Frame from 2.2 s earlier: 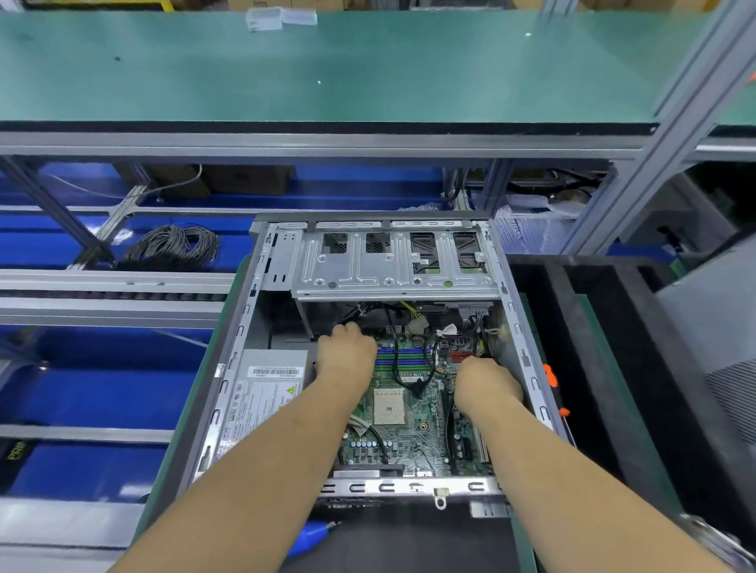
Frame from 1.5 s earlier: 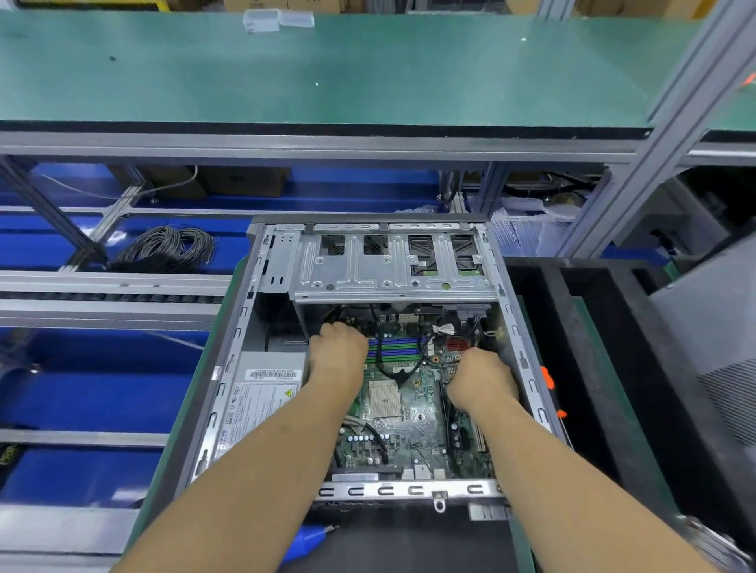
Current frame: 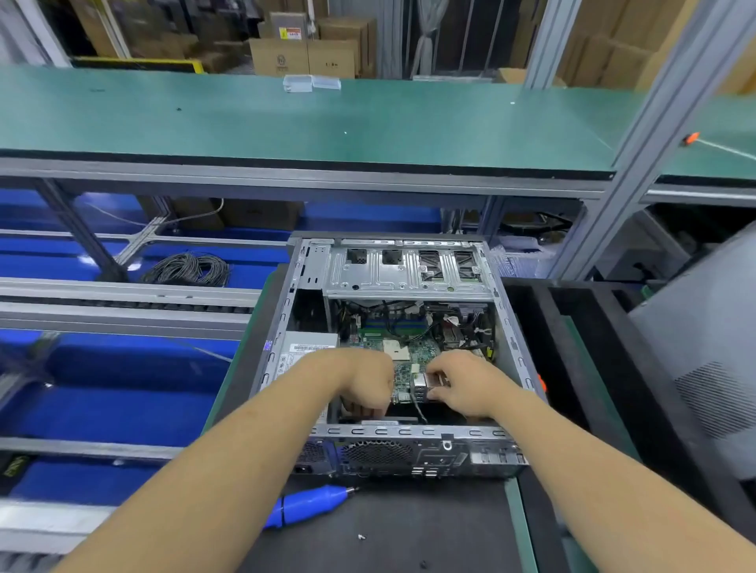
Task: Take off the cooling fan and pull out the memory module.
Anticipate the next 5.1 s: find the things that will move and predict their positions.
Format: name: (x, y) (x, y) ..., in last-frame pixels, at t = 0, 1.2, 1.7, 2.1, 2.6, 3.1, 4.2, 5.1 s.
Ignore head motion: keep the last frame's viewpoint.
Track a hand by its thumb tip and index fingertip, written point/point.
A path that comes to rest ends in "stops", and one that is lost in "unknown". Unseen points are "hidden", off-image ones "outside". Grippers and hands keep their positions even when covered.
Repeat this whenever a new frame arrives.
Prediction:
green motherboard: (404, 364) (426, 360) (425, 354) (423, 354) (388, 346) (444, 336) (507, 270) (658, 304)
left hand: (375, 401)/(371, 408) (400, 385)/(407, 376) (395, 370)/(404, 356) (391, 369)/(402, 343) (350, 336)/(380, 318) (412, 269)/(450, 236) (470, 229)/(500, 242) (682, 277)/(660, 272)
right hand: (426, 395)/(439, 392) (435, 402)/(436, 361) (426, 391)/(440, 358) (411, 384)/(433, 355) (361, 348)/(393, 344) (403, 285)/(464, 290) (583, 234)/(588, 260) (670, 305)/(680, 314)

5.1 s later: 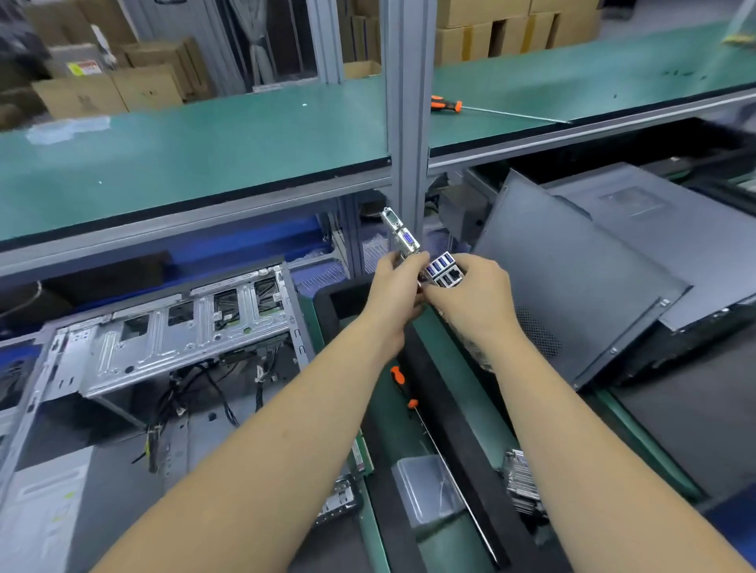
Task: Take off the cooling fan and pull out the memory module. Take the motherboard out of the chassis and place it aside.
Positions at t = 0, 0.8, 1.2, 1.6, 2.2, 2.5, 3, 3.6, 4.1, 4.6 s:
green motherboard: (439, 278) (420, 324) (427, 336) (420, 337) stops
black cable with orange connector: (287, 461) (287, 461) (287, 461) (287, 461) (287, 461) (280, 464) (257, 485) (261, 463) (264, 444) (264, 444)
left hand: (427, 255)/(419, 252) (374, 297)/(381, 287) (323, 306)/(336, 294) (224, 332)/(233, 316) (215, 371)/(225, 367) (208, 396)/(220, 399) (225, 434)/(233, 441) (148, 522)/(122, 551) outside outside
right hand: (426, 285)/(436, 292) (384, 324)/(403, 315) (372, 333)/(376, 322) (351, 392)/(349, 379) (310, 319)/(298, 306) (280, 441)/(271, 447) (267, 451)/(259, 455) (193, 463)/(202, 452) outside (431, 467)/(431, 469)

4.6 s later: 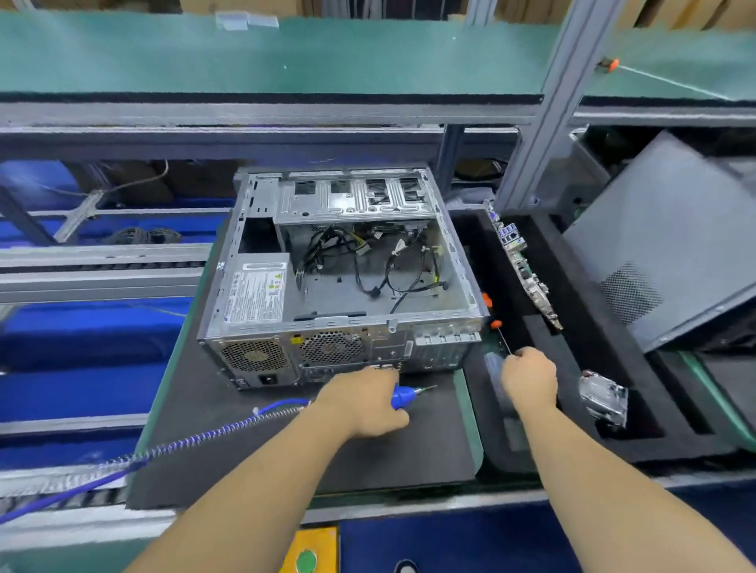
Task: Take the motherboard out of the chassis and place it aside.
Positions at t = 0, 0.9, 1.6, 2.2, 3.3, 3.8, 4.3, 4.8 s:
blue electric screwdriver: (372, 401) (390, 417) (248, 546) (238, 572) (277, 418) (303, 412) (309, 441) (312, 445)
long orange-handled screwdriver: (491, 312) (486, 300) (452, 420) (314, 520) (366, 388) (406, 375) (430, 423) (441, 424)
left hand: (400, 413)/(386, 400) (418, 420)/(405, 414) (284, 544)/(262, 547) outside (320, 417)/(302, 401) (336, 422)/(327, 412) (336, 455)/(337, 430) (335, 459)/(340, 436)
right hand: (519, 363)/(516, 368) (501, 328)/(501, 323) (428, 464)/(446, 478) outside/(322, 536) (371, 417)/(385, 407) (397, 393)/(428, 396) (435, 433)/(445, 428) (451, 433)/(455, 427)

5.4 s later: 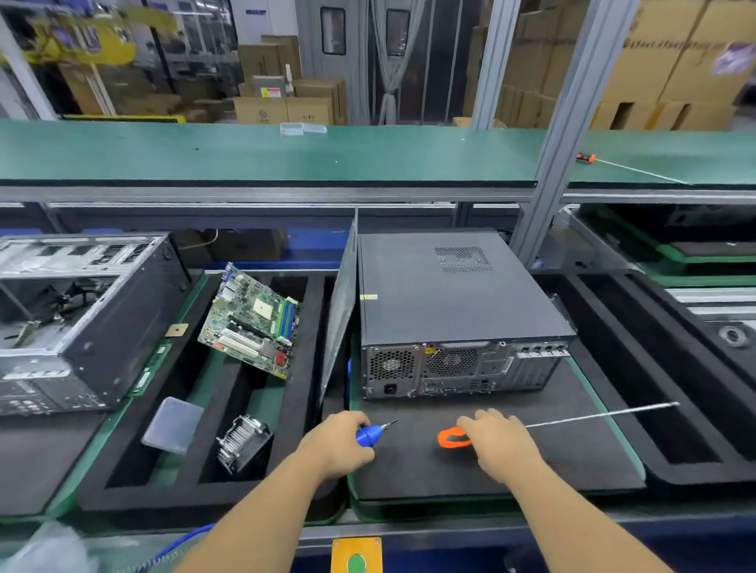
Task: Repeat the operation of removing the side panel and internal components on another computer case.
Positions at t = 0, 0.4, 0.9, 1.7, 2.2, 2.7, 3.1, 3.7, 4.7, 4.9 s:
blue electric screwdriver: (347, 443) (351, 437) (361, 437) (349, 439) (358, 446) (309, 430) (299, 428) (306, 406) (287, 414) (287, 412)
long orange-handled screwdriver: (463, 436) (481, 417) (511, 426) (535, 438) (523, 429) hidden hidden hidden hidden hidden
left hand: (366, 451)/(367, 435) (370, 443)/(374, 431) (378, 444)/(381, 432) (366, 443)/(368, 430) (371, 433)/(365, 433) (313, 410)/(320, 411) (303, 408)/(316, 404) (311, 381)/(331, 388) (291, 369)/(314, 383) (292, 368)/(314, 381)
right hand: (490, 444)/(467, 427) (509, 424)/(486, 407) (523, 431)/(509, 427) (530, 428)/(526, 429) (395, 434)/(396, 420) (304, 424)/(313, 399) (290, 437)/(295, 393) (286, 436)/(290, 373) (265, 463)/(260, 379) (265, 460)/(261, 378)

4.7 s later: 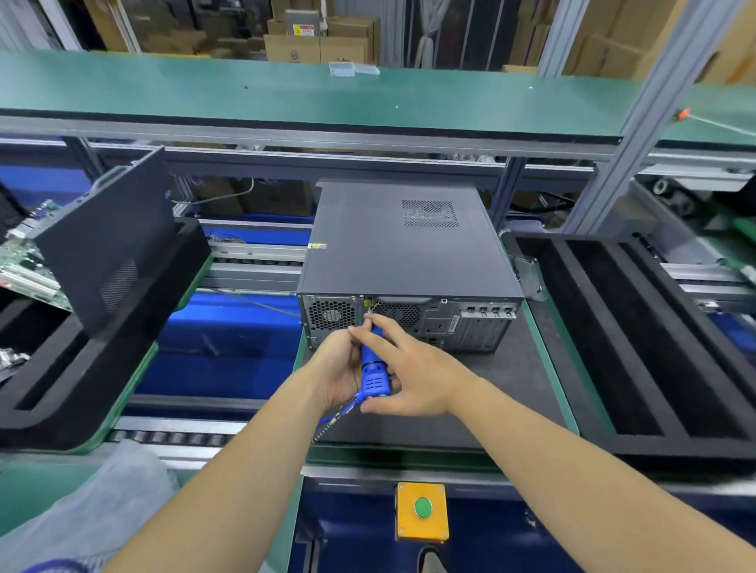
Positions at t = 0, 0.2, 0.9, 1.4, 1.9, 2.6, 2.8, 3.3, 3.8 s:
left hand: (372, 321)/(395, 336) (373, 320)/(394, 334) (375, 320)/(388, 332) (372, 327)/(385, 337) (370, 325)/(380, 335) (365, 328)/(377, 337) (366, 327)/(378, 335) stops
right hand: (359, 409)/(350, 328) (358, 406)/(350, 327) (360, 401)/(356, 319) (352, 404)/(352, 316) (351, 406)/(349, 317) (348, 406)/(343, 319) stops

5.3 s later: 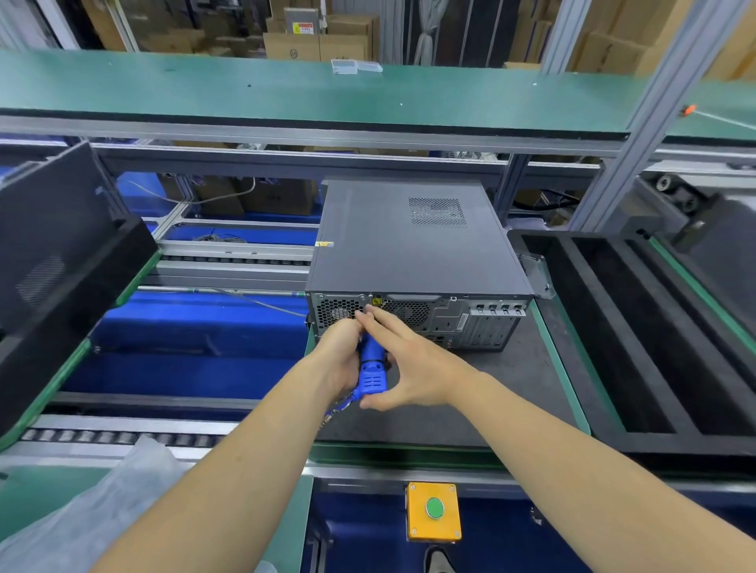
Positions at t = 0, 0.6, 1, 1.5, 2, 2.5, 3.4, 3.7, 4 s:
blue electric screwdriver: (372, 363) (369, 354) (371, 353) (412, 375) (487, 356) (518, 357) stops
left hand: (374, 331)/(387, 327) (377, 302)/(387, 318) (377, 303)/(381, 308) (392, 356)/(394, 342) (487, 314)/(500, 338) (513, 314)/(529, 333) stops
right hand: (360, 404)/(356, 310) (363, 387)/(364, 370) (365, 386)/(372, 375) (394, 403)/(404, 402) (477, 406)/(483, 384) (519, 402)/(526, 384) (526, 397)/(531, 381) stops

